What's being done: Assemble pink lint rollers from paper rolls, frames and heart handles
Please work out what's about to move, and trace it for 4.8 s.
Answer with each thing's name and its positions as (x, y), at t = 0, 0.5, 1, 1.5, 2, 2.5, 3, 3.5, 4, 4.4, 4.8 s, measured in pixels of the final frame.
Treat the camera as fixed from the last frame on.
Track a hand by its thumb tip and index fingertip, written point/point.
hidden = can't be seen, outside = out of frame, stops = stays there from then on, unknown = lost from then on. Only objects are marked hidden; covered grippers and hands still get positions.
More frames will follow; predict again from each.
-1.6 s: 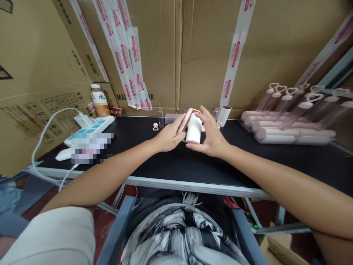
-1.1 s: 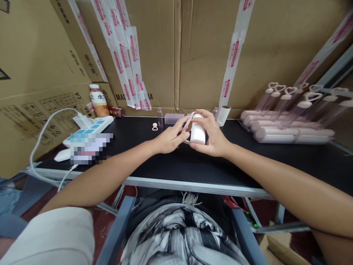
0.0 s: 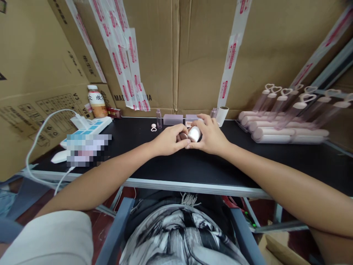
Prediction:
white paper roll: (195, 133) (193, 133) (193, 131) (191, 134) (192, 135) (192, 136) (192, 136) (192, 134) (187, 130) stops
pink roller frame: (185, 135) (186, 134) (183, 131) (182, 135) (183, 137) (184, 135) (185, 136) (186, 133) (178, 130) stops
left hand: (190, 142)/(186, 137) (189, 137)/(184, 133) (188, 136)/(183, 130) (188, 144)/(181, 137) (189, 146)/(180, 141) (189, 146)/(180, 141) (189, 145)/(181, 142) (189, 144)/(181, 141) (187, 140)/(177, 128) (185, 138)/(179, 124) (185, 136)/(180, 124)
right hand: (184, 148)/(190, 126) (186, 141)/(188, 130) (185, 141)/(190, 124) (185, 146)/(188, 127) (186, 148)/(187, 129) (186, 147)/(188, 129) (185, 147)/(188, 128) (186, 145)/(187, 126) (187, 134)/(188, 127) stops

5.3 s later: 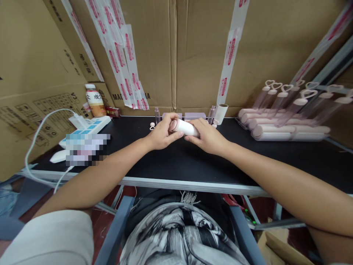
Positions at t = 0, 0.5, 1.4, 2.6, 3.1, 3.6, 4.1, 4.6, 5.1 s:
white paper roll: (186, 128) (196, 117) (198, 118) (202, 121) (203, 120) (203, 121) (203, 123) (202, 123) (199, 123)
pink roller frame: (174, 126) (188, 119) (190, 121) (193, 124) (195, 124) (194, 124) (192, 125) (192, 125) (189, 126)
translucent purple handle tube: (158, 116) (158, 116) (159, 116) (179, 130) (180, 129) (180, 129) (178, 129) stops
left hand: (183, 135)/(178, 119) (151, 113)/(149, 108) (162, 119)/(159, 119) (184, 133)/(184, 131) (184, 132)/(185, 130) (184, 133)/(184, 130) (183, 133)/(186, 130) (182, 134)/(185, 133) (186, 132)/(178, 138)
right hand: (185, 136)/(186, 126) (192, 125)/(194, 119) (195, 119)/(194, 122) (193, 130)/(193, 123) (196, 126)/(195, 124) (194, 129)/(194, 122) (192, 129)/(193, 124) (191, 131)/(193, 124) (188, 133)/(192, 125)

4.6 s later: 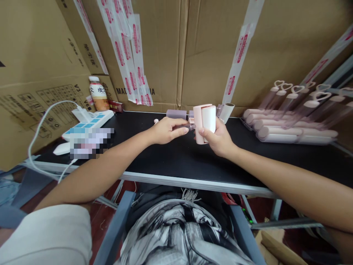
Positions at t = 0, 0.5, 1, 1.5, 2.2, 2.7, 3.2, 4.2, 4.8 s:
pink roller frame: (199, 123) (196, 123) (194, 125) (193, 126) (200, 139) (204, 147) (211, 151) (223, 156) (226, 158)
translucent purple handle tube: (185, 127) (185, 127) (184, 129) (185, 130) (189, 133) (189, 128) (193, 128) (195, 137) (197, 138)
pink heart cap: (156, 121) (156, 121) (156, 121) (156, 121) (156, 121) (158, 121) (159, 121) (181, 132) (184, 136)
left hand: (189, 131)/(191, 130) (193, 129)/(183, 135) (192, 131)/(183, 135) (192, 135)/(183, 134) (188, 138)/(187, 127) (181, 112)/(180, 118) (164, 126)/(158, 120) (183, 139)/(183, 134) (186, 143)/(188, 138)
right hand: (198, 129)/(199, 121) (195, 131)/(198, 122) (194, 133)/(198, 124) (193, 134)/(197, 125) (193, 137)/(189, 119) (196, 135)/(189, 126) (195, 136)/(191, 129) (198, 142)/(191, 137) (195, 144)/(190, 140)

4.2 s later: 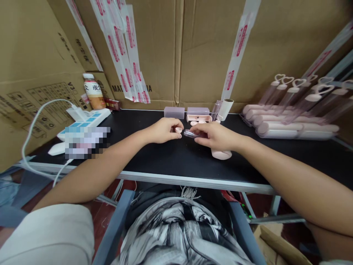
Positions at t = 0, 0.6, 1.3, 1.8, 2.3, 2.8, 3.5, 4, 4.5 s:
white paper roll: hidden hidden hidden hidden hidden hidden (220, 148) (207, 128) (196, 119)
pink roller frame: (221, 154) (225, 156) (227, 161) (228, 161) (230, 161) (230, 160) (213, 147) (216, 123) (205, 116)
translucent purple handle tube: (192, 135) (195, 136) (197, 138) (197, 139) (197, 138) (199, 136) (216, 123) (235, 109) (226, 107)
pink heart cap: (178, 130) (181, 134) (185, 135) (185, 135) (187, 135) (187, 132) (216, 98) (276, 81) (270, 90)
translucent purple roller cover: (174, 113) (174, 113) (174, 113) (174, 113) (174, 113) (174, 113) (175, 112) (180, 119) (185, 121)
left hand: (181, 137)/(181, 132) (183, 141)/(186, 136) (190, 139)/(189, 139) (191, 139)/(189, 139) (195, 140)/(191, 139) (198, 133)/(193, 136) (173, 117)/(176, 106) (179, 129)/(183, 110) (185, 129)/(190, 116)
right hand: (196, 140)/(189, 135) (193, 141)/(188, 138) (192, 144)/(194, 143) (192, 143)/(196, 144) (192, 143)/(198, 144) (193, 139)/(198, 139) (208, 108)/(215, 116) (253, 80)/(243, 98) (249, 87)/(237, 100)

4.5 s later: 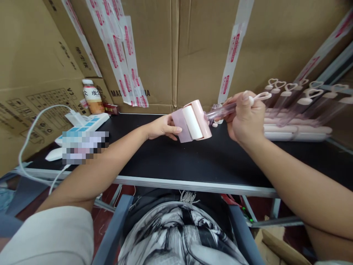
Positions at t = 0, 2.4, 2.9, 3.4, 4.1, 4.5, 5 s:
pink roller frame: (202, 120) hidden hidden (312, 142) stops
translucent purple handle tube: (222, 112) hidden hidden hidden hidden (331, 121) (331, 121)
translucent purple roller cover: (181, 126) hidden hidden (313, 148) stops
translucent purple handle tube: (213, 114) (213, 114) (213, 114) (213, 114) (211, 106) (182, 129) (187, 130)
left hand: (183, 133)/(188, 120) (191, 135)/(192, 135) (191, 138)/(191, 135) (191, 139)/(191, 136) (189, 133)/(194, 121) (193, 133)/(190, 124) (193, 136)/(190, 131)

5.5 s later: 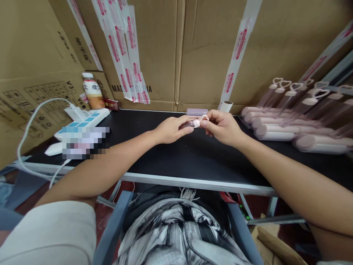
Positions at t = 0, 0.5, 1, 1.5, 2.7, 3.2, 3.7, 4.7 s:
translucent purple handle tube: (186, 125) (186, 127) (186, 133) (184, 136) (184, 138) (181, 137) stops
pink heart cap: (200, 121) (200, 125) (196, 133) (194, 137) (196, 140) (192, 139) stops
white paper roll: (226, 107) (226, 107) (226, 107) (226, 107) (226, 107) (222, 112) (201, 114) (184, 118)
round pink end plug: (202, 124) (202, 124) (202, 124) (202, 124) (202, 124) (202, 124) (202, 124) (205, 131)
left hand: (194, 130)/(192, 126) (194, 133)/(193, 128) (191, 139)/(189, 134) (189, 141)/(186, 136) (191, 143)/(186, 142) (188, 143)/(185, 138) (195, 134)/(195, 107) (186, 126)/(189, 113)
right hand: (200, 122)/(205, 125) (195, 129)/(201, 131) (195, 136)/(201, 141) (194, 138)/(197, 141) (200, 124)/(204, 129) (225, 111)/(226, 105) (209, 107)/(207, 115) (205, 133)/(201, 129)

